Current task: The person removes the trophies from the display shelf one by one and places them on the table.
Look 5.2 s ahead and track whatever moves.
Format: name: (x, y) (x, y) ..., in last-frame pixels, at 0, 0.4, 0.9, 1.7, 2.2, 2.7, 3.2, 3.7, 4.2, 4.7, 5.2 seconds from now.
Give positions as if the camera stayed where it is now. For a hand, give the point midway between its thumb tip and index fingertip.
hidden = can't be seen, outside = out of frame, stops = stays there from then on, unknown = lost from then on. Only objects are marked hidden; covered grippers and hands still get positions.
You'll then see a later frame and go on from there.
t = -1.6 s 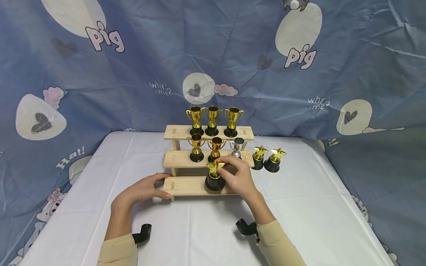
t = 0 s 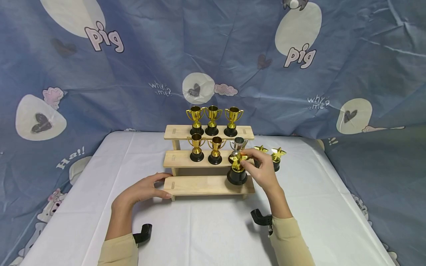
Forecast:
gold star trophy with black base: (238, 169) (246, 167) (255, 166) (269, 162) (274, 160) (282, 159) (289, 159) (291, 158) (295, 159) (294, 158) (292, 157)
right hand: (236, 158) (246, 155) (255, 153) (270, 150) (276, 150) (286, 149) (293, 150) (295, 148) stops

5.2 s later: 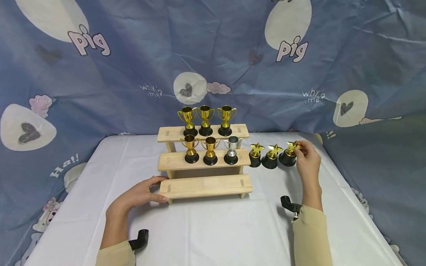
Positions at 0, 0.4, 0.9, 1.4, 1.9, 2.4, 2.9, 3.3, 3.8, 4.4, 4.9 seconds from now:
right hand: (293, 145) (290, 146) (289, 148) (289, 148) (289, 147) (292, 145) (293, 141) (287, 138) (276, 138) (265, 139) (256, 142)

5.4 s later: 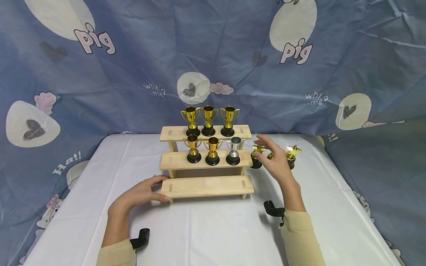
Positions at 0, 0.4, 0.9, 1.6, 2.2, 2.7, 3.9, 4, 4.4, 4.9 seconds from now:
silver cup trophy: (234, 151) (234, 151) (234, 151) (234, 151) (234, 151) (234, 151) (237, 152) (239, 152) (245, 151) (252, 150)
right hand: (251, 144) (246, 144) (242, 144) (236, 144) (235, 145) (233, 145) (236, 145) (238, 144) (244, 143) (252, 142)

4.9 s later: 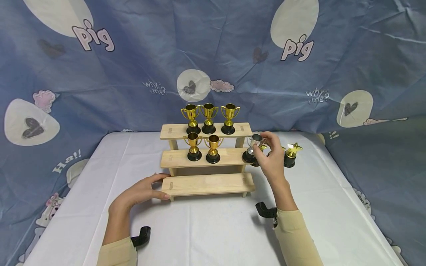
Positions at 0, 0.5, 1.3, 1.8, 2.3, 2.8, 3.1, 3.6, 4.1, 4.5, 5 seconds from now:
silver cup trophy: (252, 149) (260, 149) (262, 152) (260, 160) (260, 162) (259, 161) (259, 161) (259, 163) stops
right hand: (253, 140) (261, 139) (262, 145) (261, 149) (260, 151) (260, 152) (261, 152) (261, 153) (262, 154) (262, 155) (265, 157)

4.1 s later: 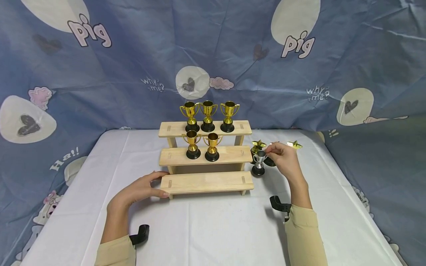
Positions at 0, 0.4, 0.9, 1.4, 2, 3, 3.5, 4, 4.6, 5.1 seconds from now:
right hand: (262, 153) (261, 154) (264, 156) (263, 155) (263, 150) (252, 148) (243, 150) (235, 150) (224, 147) (217, 142)

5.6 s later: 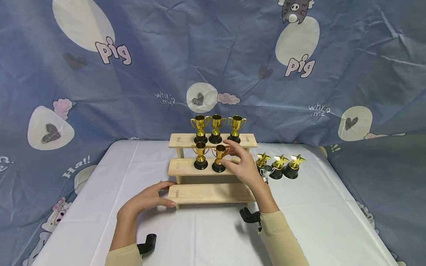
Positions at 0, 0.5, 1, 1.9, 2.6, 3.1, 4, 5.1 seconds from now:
bronze cup trophy: (220, 159) (219, 158) (221, 160) (235, 159) (251, 156) (260, 155) (275, 155) (285, 159)
right hand: (217, 151) (214, 151) (218, 152) (234, 151) (250, 148) (259, 147) (275, 148) (286, 150)

